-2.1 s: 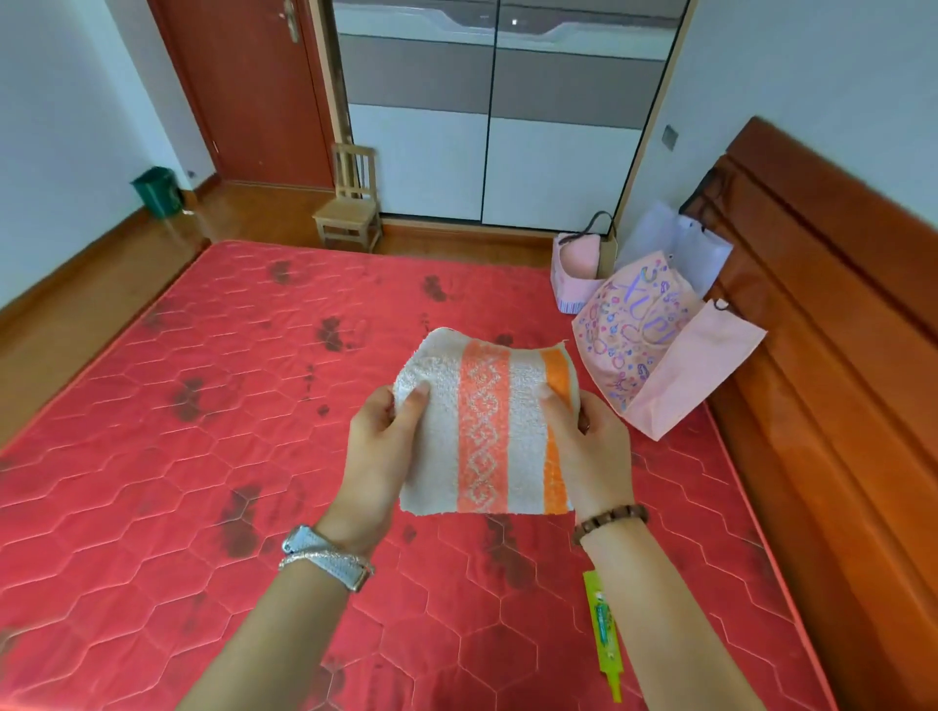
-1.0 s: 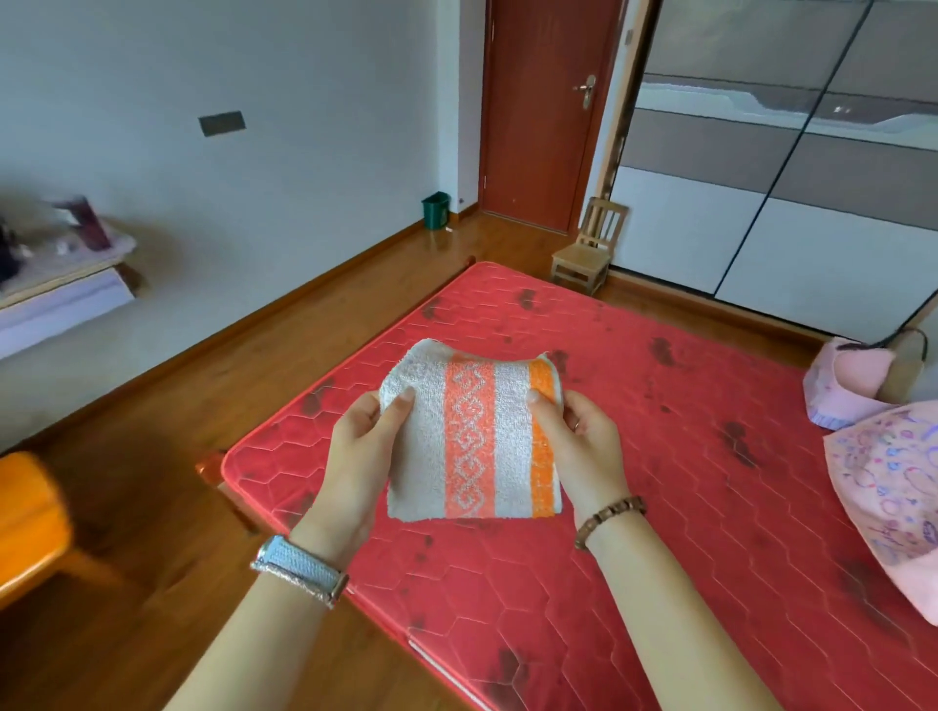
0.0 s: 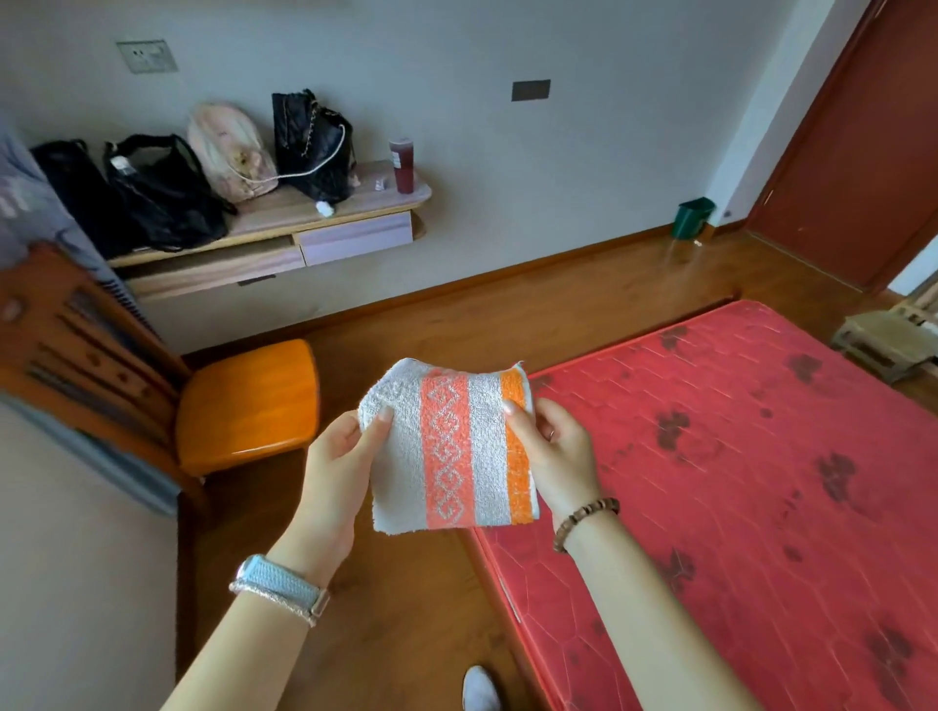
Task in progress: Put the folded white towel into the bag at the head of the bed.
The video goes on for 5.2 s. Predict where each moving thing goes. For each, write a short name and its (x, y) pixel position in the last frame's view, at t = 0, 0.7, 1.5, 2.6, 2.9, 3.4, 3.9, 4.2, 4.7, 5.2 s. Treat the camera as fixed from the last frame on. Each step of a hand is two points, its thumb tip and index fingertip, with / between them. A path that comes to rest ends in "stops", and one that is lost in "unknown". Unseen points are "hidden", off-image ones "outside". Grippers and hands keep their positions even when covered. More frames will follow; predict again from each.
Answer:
folded white towel with orange stripes: (450, 447) (419, 313) (342, 236) (411, 188) (433, 175) (475, 156) (528, 151) (575, 149) (632, 138) (682, 121)
left hand: (390, 407)/(398, 426) (368, 287)/(376, 299) (306, 218)/(316, 233) (390, 168)/(397, 178) (420, 154)/(424, 164) (470, 132)/(474, 140) (526, 128)/(529, 136) (572, 126)/(575, 134) (628, 118)/(632, 123) (683, 105)/(683, 107)
right hand: (506, 401)/(513, 433) (456, 270)/(456, 289) (374, 207)/(373, 221) (436, 169)/(439, 193) (461, 165)/(461, 171) (500, 154)/(499, 158) (552, 150)/(551, 154) (600, 148)/(598, 151) (658, 139)/(655, 139) (706, 122)/(703, 120)

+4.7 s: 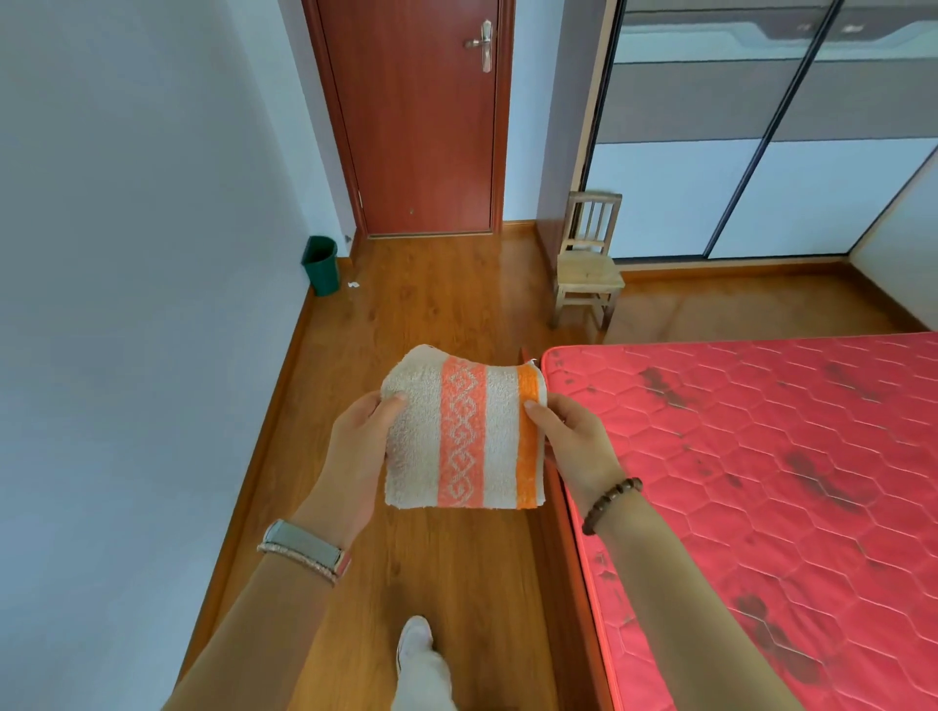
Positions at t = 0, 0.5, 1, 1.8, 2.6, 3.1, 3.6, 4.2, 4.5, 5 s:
folded white towel with orange stripes: (463, 432) (436, 283) (486, 223) (522, 160) (531, 113) (599, 91) (687, 103) (778, 119) (809, 123) (883, 138)
left hand: (397, 392)/(409, 390) (394, 246)/(395, 247) (455, 192)/(459, 197) (497, 137)/(499, 142) (518, 89)/(523, 94) (593, 63)/(594, 78) (682, 80)/(684, 87) (783, 98)/(785, 105) (818, 103)/(820, 104) (893, 115)/(896, 117)
right hand: (529, 401)/(515, 401) (490, 266)/(480, 265) (532, 206)/(522, 206) (557, 143)/(553, 150) (562, 106)/(559, 108) (631, 87)/(627, 87) (719, 97)/(718, 102) (809, 120)/(803, 122) (837, 128)/(832, 130) (919, 143)/(911, 147)

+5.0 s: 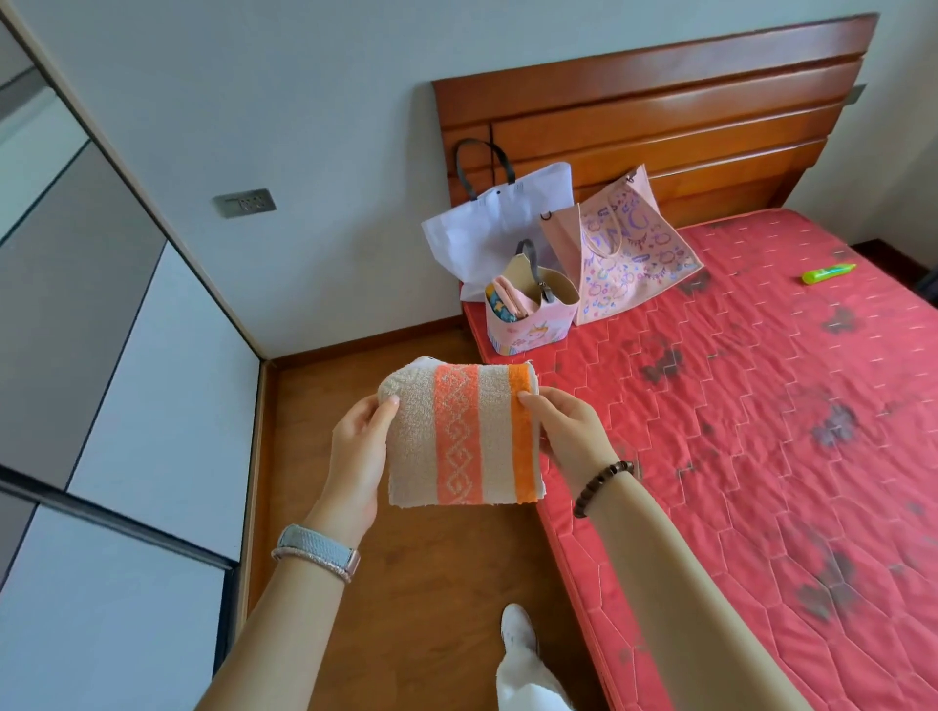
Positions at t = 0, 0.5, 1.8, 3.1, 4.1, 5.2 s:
folded white towel with orange stripes: (460, 434) (456, 312) (436, 243) (489, 273) (506, 288) (525, 282)
left hand: (393, 392)/(404, 391) (403, 276)/(411, 278) (417, 215)/(421, 225) (484, 255)/(482, 258) (507, 272)/(508, 278) (511, 276)/(519, 275)
right hand: (521, 392)/(508, 399) (502, 285)/(495, 292) (470, 238)/(461, 233) (513, 278)/(512, 277) (514, 291)/(515, 297) (525, 293)/(533, 292)

